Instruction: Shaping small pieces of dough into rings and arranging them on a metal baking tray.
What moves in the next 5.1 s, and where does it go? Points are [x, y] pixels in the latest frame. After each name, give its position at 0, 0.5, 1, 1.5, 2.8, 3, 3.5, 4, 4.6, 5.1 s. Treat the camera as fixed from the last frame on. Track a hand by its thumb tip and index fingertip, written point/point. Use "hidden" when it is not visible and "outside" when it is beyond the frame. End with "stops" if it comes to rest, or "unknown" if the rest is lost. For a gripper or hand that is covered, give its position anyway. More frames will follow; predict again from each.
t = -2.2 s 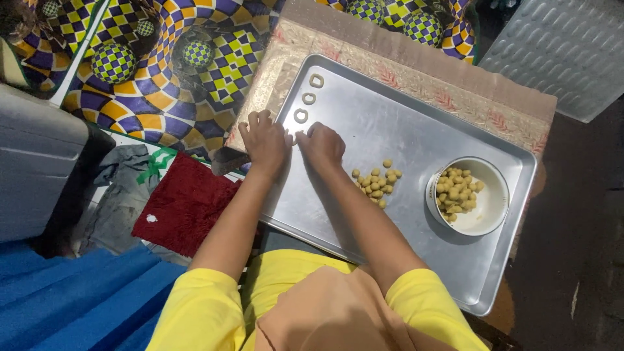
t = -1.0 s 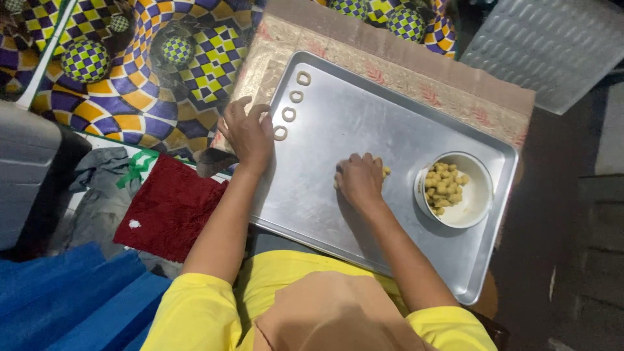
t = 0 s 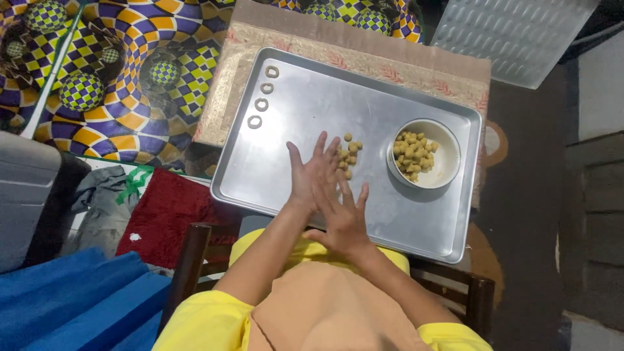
left hand: [283, 144]/[324, 131] [293, 145]/[333, 136] [294, 150]/[340, 143] [295, 151]/[339, 146] [301, 157]/[348, 152] stops
right hand: [300, 240]/[313, 185] [309, 237]/[322, 183] [310, 235]/[323, 180] [313, 229]/[327, 181] [315, 234]/[330, 180] [328, 205]/[338, 170] [309, 250]/[317, 191] [318, 235]/[330, 182] [319, 240]/[330, 184] [314, 254]/[317, 194]

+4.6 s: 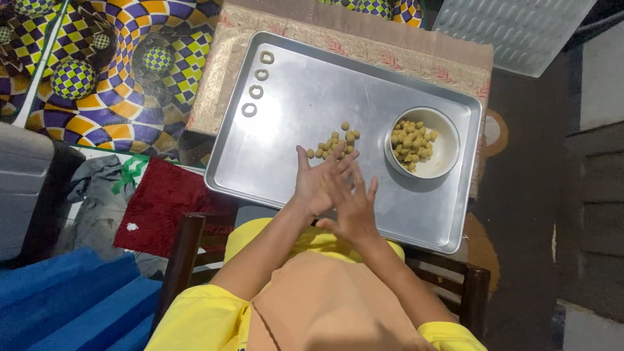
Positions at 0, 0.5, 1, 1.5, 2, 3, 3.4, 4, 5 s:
small dough piece shaped into a ring: hidden hidden [323, 178] [316, 144] [259, 132] [249, 135] [246, 131] stops
left hand: [295, 146]/[343, 144] [296, 144]/[342, 142] [295, 144]/[341, 140] [319, 146]/[320, 144] [259, 122]/[255, 129] [237, 128]/[236, 125] [239, 127]/[238, 124] [230, 121]/[231, 114] [308, 142]/[325, 134]
right hand: [314, 230]/[325, 174] [308, 245]/[312, 184] [318, 185]/[329, 162] [319, 138]/[318, 134] [261, 139]/[263, 130] [255, 126]/[256, 126] [244, 125]/[242, 123] [313, 160]/[309, 163] [324, 182]/[323, 174]

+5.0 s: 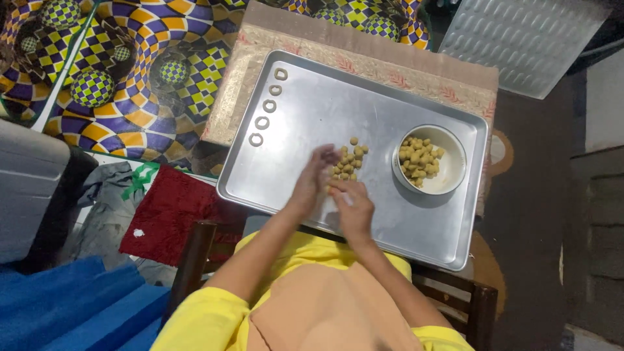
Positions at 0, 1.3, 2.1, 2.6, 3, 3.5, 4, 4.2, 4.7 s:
left hand: [316, 151]/[331, 145] [293, 151]/[336, 145] [302, 155]/[347, 150] [301, 160]/[346, 154] [300, 159]/[348, 155] [299, 162]/[347, 159] [298, 162]/[343, 157] [300, 160]/[347, 157] [301, 162]/[351, 162]
right hand: [329, 190]/[329, 182] [311, 214]/[332, 171] [314, 230]/[332, 182] [315, 226]/[333, 179] [316, 237]/[329, 182] [322, 218]/[334, 174] [310, 240]/[321, 189] [314, 241]/[324, 184] [328, 209]/[336, 174]

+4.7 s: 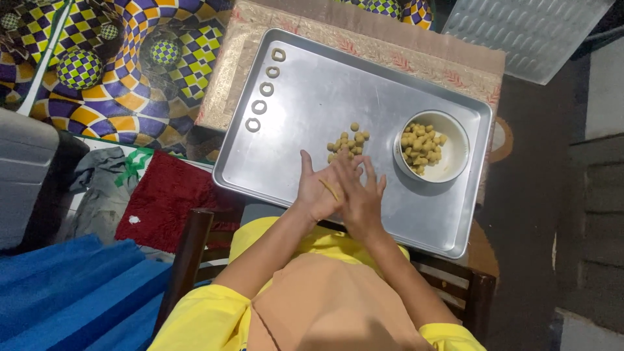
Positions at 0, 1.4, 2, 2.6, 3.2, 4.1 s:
small dough piece shaped into a ring: [330, 189] [323, 161] [248, 155] [249, 150] [245, 144] [247, 144]
left hand: [300, 149]/[352, 149] [326, 155]/[328, 154] [245, 144]/[242, 142] [238, 142]/[234, 141] [238, 141]/[241, 140] [257, 139]/[257, 129]
right hand: [328, 198]/[336, 162] [337, 152]/[327, 149] [253, 159]/[252, 155] [261, 140]/[265, 141] [249, 137]/[249, 137] [332, 150]/[327, 145]

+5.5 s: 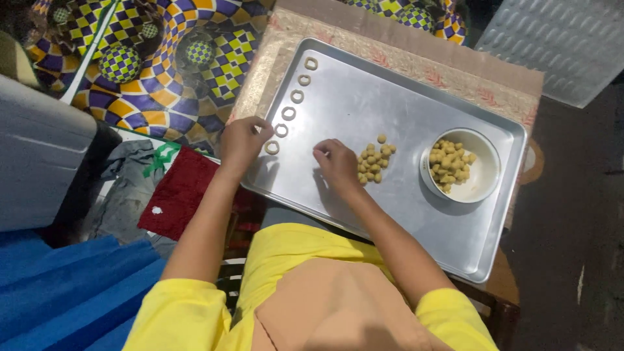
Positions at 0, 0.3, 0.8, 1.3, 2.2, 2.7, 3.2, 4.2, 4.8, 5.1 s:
left hand: [276, 131]/[271, 128] [259, 152]/[259, 153] [260, 149]/[258, 152] [258, 114]/[270, 116] [324, 145]/[370, 143] [329, 149]/[372, 148] [337, 150]/[376, 150] [339, 153]/[386, 153] stops
right hand: [312, 154]/[314, 150] [280, 144]/[280, 139] [273, 142]/[274, 140] [289, 136]/[290, 127] [334, 238]/[346, 182] [337, 239]/[347, 185] [332, 250]/[344, 194] [353, 224]/[370, 178] [345, 239]/[366, 184] [338, 252]/[352, 196]

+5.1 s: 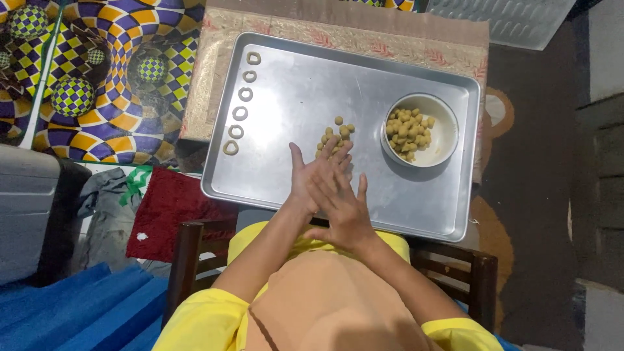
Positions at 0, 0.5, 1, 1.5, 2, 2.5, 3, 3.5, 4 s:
small dough piece: hidden hidden [326, 179] [323, 181] [322, 182] [322, 184] [322, 163] [266, 169] [266, 163]
left hand: [290, 144]/[335, 136] [288, 145]/[339, 137] [290, 147]/[340, 138] [289, 149]/[339, 140] [287, 150]/[338, 140] [297, 148]/[344, 143] [330, 160]/[329, 157] [259, 166]/[255, 167] [261, 162]/[255, 165]
right hand: [302, 243]/[306, 184] [311, 223]/[318, 165] [315, 216]/[325, 162] [316, 225]/[319, 170] [313, 239]/[311, 180] [317, 183]/[324, 180] [336, 157]/[323, 154] [272, 172]/[269, 170] [268, 163]/[270, 159]

